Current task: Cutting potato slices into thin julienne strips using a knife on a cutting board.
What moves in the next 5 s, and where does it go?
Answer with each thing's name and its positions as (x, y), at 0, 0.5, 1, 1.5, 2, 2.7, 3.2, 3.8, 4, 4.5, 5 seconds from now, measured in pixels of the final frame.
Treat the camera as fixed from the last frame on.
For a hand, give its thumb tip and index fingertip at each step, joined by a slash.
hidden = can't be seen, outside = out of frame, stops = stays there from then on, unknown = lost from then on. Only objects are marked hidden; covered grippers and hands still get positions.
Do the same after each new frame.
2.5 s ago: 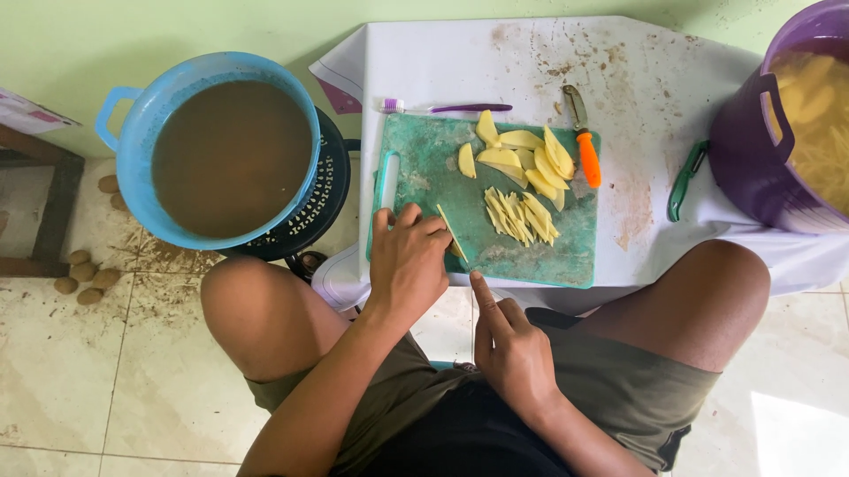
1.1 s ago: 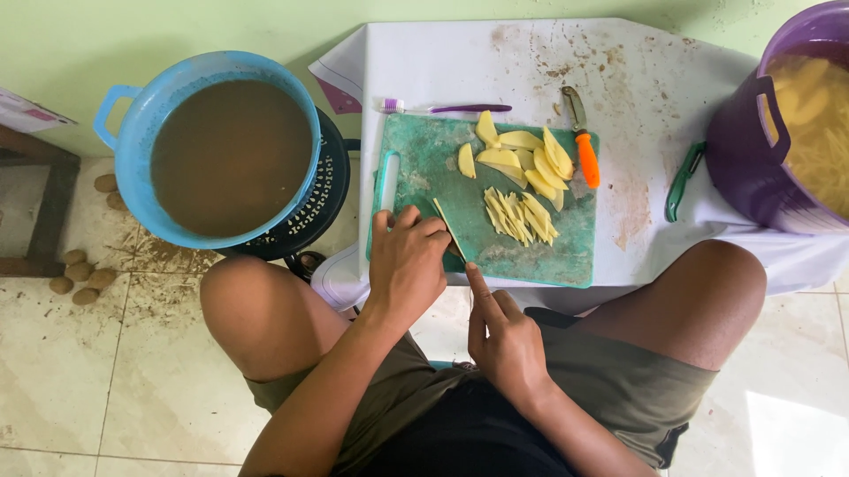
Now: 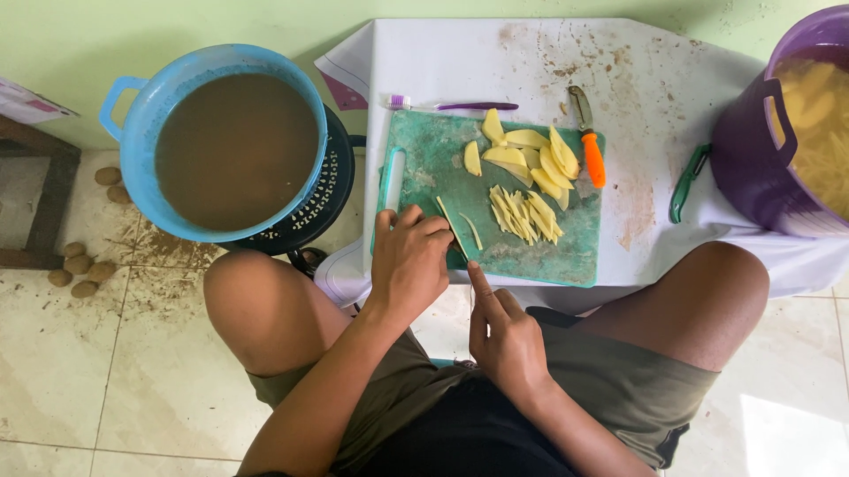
black-handled kitchen knife: (466, 257) (476, 261) (468, 261) (476, 260) (469, 262) (472, 262) (467, 262) (507, 278) (530, 257) (537, 255) (555, 254)
left hand: (435, 246)/(448, 245) (434, 247)/(443, 247) (433, 245)/(444, 247) (440, 243)/(444, 248) (440, 245)/(445, 242) (439, 242)/(442, 239) (435, 243)/(442, 240) (443, 239)/(446, 242) (450, 241)/(459, 231) (476, 232)/(491, 229) (533, 251)/(531, 227)
right hand: (484, 308)/(474, 263) (493, 314)/(485, 269) (486, 313)/(476, 268) (492, 311)/(484, 267) (487, 316)/(476, 268) (488, 313)/(479, 269) (484, 316)/(474, 270) (530, 332)/(519, 291) (552, 305)/(538, 269) (554, 289)/(533, 264) (571, 288)/(553, 262)

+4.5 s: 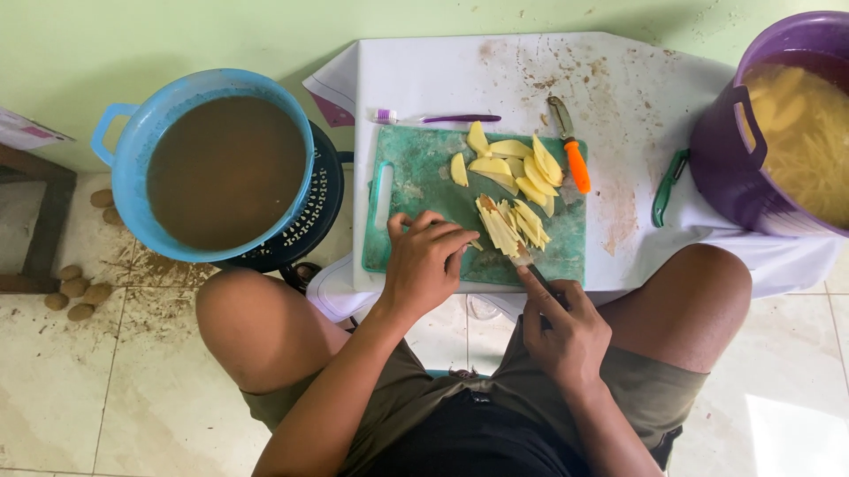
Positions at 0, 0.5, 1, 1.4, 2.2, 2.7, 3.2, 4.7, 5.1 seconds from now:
black-handled kitchen knife: (523, 260) (539, 258) (538, 258) (542, 255) (534, 269) (512, 277) (523, 277) (466, 276) (463, 275)
peeled potato slice: (459, 170) (459, 170) (459, 170) (459, 170) (459, 170) (461, 173) (459, 176) (448, 245) (446, 247)
pile of thin potato strips: (513, 225) (518, 221) (522, 224) (521, 225) (530, 230) (514, 230) stops
left hand: (462, 239)/(477, 235) (518, 256)/(515, 233) (528, 268)/(533, 236) (521, 258)/(522, 227) (554, 266)/(533, 235) (457, 190)/(465, 153) (467, 185)/(475, 160) (429, 249)/(442, 247) (424, 250)/(438, 251)
right hand: (541, 293)/(519, 269) (557, 291)/(537, 266) (556, 291)/(539, 268) (557, 292)/(543, 268) (543, 301)/(542, 279) (526, 314)/(526, 279) (542, 312)/(534, 278) (484, 330)/(476, 281) (483, 330)/(475, 281)

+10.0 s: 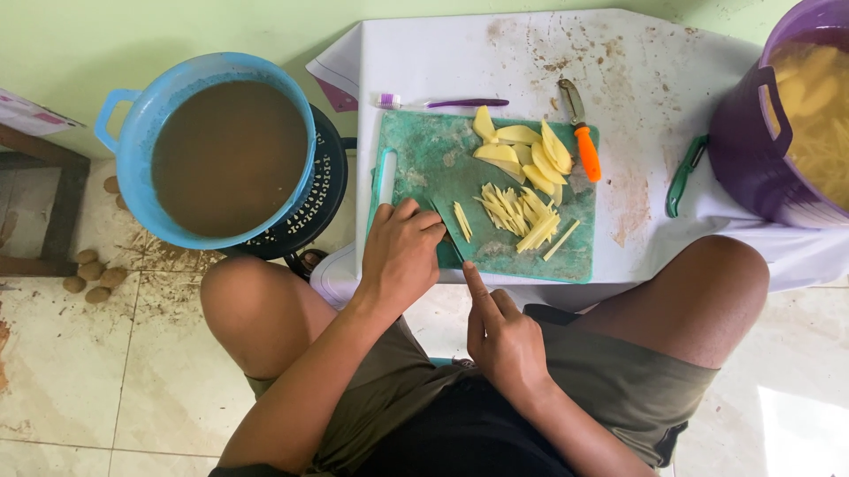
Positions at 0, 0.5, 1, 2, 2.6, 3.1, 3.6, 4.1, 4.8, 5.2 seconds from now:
black-handled kitchen knife: (462, 257) (466, 259) (462, 258) (462, 261) (461, 259) (458, 259) (466, 269) (502, 269) (509, 263) (472, 280)
left hand: (427, 240)/(436, 242) (426, 242)/(437, 234) (426, 242)/(436, 241) (427, 244)/(437, 236) (422, 238)/(432, 230) (425, 242)/(433, 232) (427, 240)/(434, 232) (430, 237)/(437, 224) (499, 276)/(500, 213) (414, 228)/(418, 189)
right hand: (483, 308)/(473, 262) (487, 313)/(475, 267) (483, 310)/(472, 263) (483, 313)/(473, 266) (484, 313)/(471, 268) (481, 312)/(467, 267) (491, 321)/(476, 273) (530, 318)/(512, 283) (531, 312)/(515, 273) (492, 320)/(485, 281)

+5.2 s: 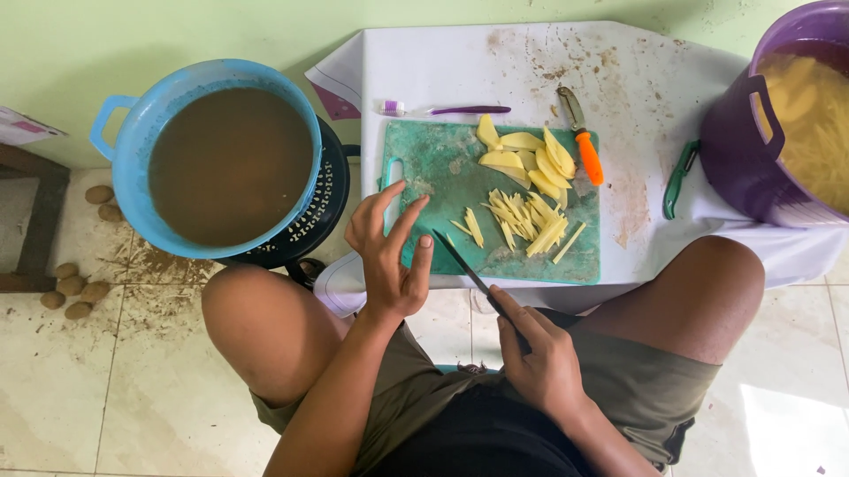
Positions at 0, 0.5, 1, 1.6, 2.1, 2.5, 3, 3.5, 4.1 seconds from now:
black-handled kitchen knife: (483, 288) (516, 270) (570, 262) (565, 265) (572, 258) (525, 267) (493, 275) (475, 279) (472, 278)
peeled potato slice: (487, 133) (487, 133) (496, 137) (504, 135) (493, 107) (454, 245) (458, 242) stops
left hand: (429, 237)/(430, 198) (437, 236)/(434, 205) (480, 141)/(476, 121) (488, 144)/(507, 117) (484, 122)/(493, 92) (446, 256)/(450, 218) (449, 253)/(449, 249) (439, 253)/(452, 247) (436, 247)/(449, 245)
right hand: (504, 327)/(496, 289) (530, 316)/(532, 276) (573, 308)/(585, 270) (572, 306)/(581, 270) (582, 297)/(565, 287) (543, 309)/(531, 300) (510, 321)/(515, 294) (492, 324)/(501, 294) (485, 318)/(505, 315)

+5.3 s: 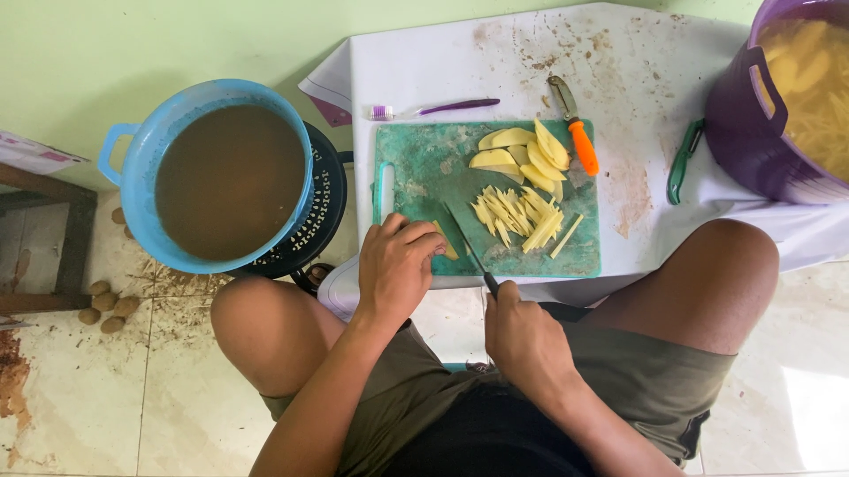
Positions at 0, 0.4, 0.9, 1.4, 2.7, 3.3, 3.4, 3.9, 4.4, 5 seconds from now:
black-handled kitchen knife: (479, 264) (465, 271) (463, 272) (461, 269) (462, 273) (455, 265) (458, 264) (463, 273) (459, 272) (474, 268)
right hand: (492, 307)/(512, 309) (481, 311)/(498, 314) (478, 310)/(498, 316) (476, 304)/(497, 310) (478, 314)/(498, 319) (470, 299)/(485, 309) (473, 299)/(487, 309) (479, 310)/(493, 318) (474, 312)/(494, 316) (487, 311)/(507, 316)

